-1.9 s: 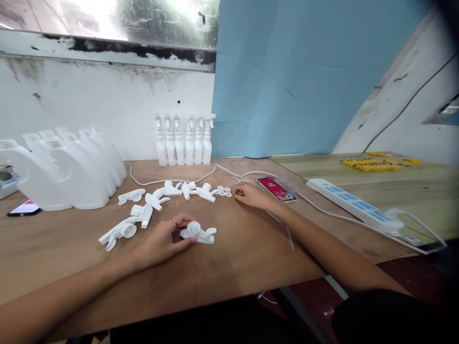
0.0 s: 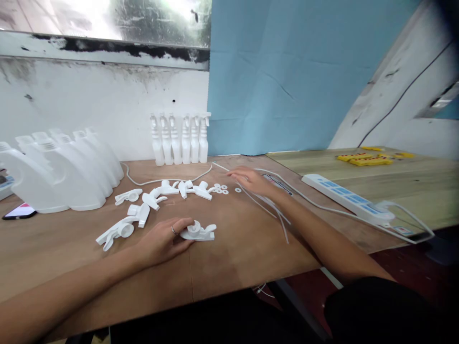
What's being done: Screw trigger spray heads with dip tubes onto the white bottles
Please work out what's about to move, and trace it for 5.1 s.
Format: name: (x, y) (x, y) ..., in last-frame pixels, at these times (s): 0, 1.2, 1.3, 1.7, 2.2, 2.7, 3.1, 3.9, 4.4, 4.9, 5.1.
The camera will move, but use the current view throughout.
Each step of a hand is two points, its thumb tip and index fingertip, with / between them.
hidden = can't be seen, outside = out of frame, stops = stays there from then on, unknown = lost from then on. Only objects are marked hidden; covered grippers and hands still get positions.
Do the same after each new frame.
translucent dip tube: hidden hidden hidden hidden (267, 202) (204, 193) (194, 195) (179, 181) (178, 187) (181, 183) (180, 182)
left hand: (190, 239)/(194, 226) (187, 239)/(193, 230) (186, 240)/(192, 230) (189, 239)/(187, 235) (189, 238)/(187, 233) (189, 239)/(194, 230) (189, 238)/(196, 232) (190, 240)/(194, 226) (190, 239)/(189, 229) (188, 238)/(190, 233) (188, 238)/(190, 233)
right hand: (233, 176)/(227, 178) (271, 173)/(262, 174) (270, 173)/(262, 174) (250, 185)/(256, 190) (251, 192)/(257, 193) (200, 185)/(196, 172) (191, 182)/(190, 172) (186, 199)/(183, 193) (188, 212)/(185, 211) (192, 221)/(191, 225) (191, 222)/(191, 228)

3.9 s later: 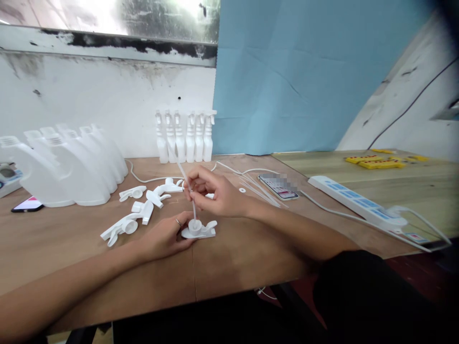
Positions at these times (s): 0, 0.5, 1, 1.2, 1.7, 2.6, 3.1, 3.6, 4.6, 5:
smartphone with lit screen: (278, 186) (278, 186) (278, 186) (278, 186) (278, 186) (278, 186) (279, 162) stops
left hand: (194, 239)/(197, 224) (194, 237)/(193, 227) (192, 237)/(193, 232) (191, 236)/(194, 232) (191, 235)/(191, 235) (193, 235)/(200, 223) stops
right hand: (191, 198)/(189, 191) (193, 210)/(190, 209) (196, 219)/(195, 224) (195, 221)/(195, 226) (193, 227)/(192, 229) (267, 191)/(280, 176) (268, 171)/(287, 156) (267, 170)/(288, 154) (267, 170)/(279, 151) (267, 170)/(278, 151)

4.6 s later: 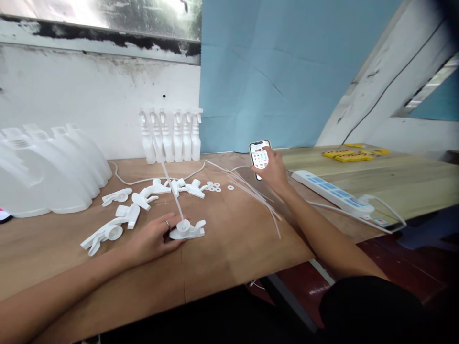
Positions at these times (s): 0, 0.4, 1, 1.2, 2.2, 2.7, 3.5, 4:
smartphone with lit screen: (261, 159) (260, 159) (262, 161) (262, 161) (261, 160) (260, 160) (259, 162) (257, 177)
right hand: (253, 167)/(263, 149) (253, 167)/(262, 148) (254, 169)/(272, 145) (254, 169)/(272, 145) (254, 168)/(268, 147) (253, 168)/(265, 149) (253, 170)/(265, 149) (254, 182)/(261, 162)

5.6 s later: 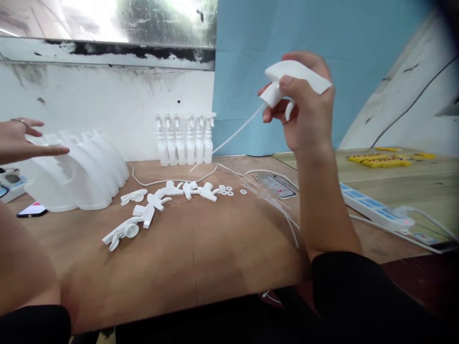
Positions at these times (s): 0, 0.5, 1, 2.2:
white trigger spray head: (293, 81) (292, 75) (298, 71) (319, 51)
translucent dip tube: (228, 140) (220, 137) (219, 108) (216, 122)
white plastic bottle: (86, 182) (94, 182) (101, 182) (151, 183)
right hand: (282, 81)/(288, 60) (303, 73)/(284, 64) (304, 68)/(285, 66) (314, 56)/(321, 22)

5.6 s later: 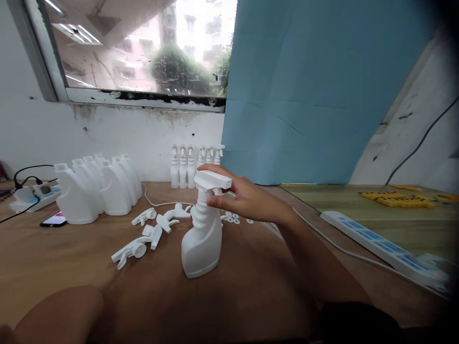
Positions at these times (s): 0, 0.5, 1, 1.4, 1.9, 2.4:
right hand: (207, 203)/(198, 170) (207, 201)/(199, 171) (198, 214)/(205, 174) (193, 209)/(203, 176) (199, 200)/(201, 172) (199, 198)/(203, 174)

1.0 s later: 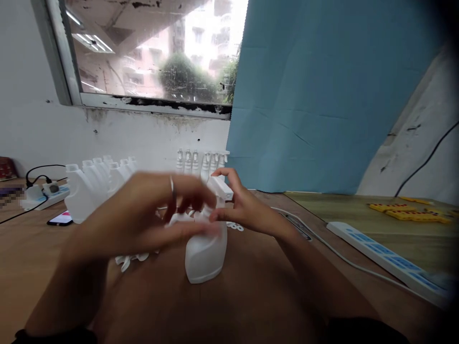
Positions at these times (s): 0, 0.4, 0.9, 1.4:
left hand: (218, 206)/(207, 192) (207, 188)/(213, 182) (202, 189)/(213, 182) (202, 188)/(211, 182)
right hand: (204, 219)/(212, 180) (200, 214)/(209, 181) (206, 205)/(207, 177) (206, 203)/(210, 179)

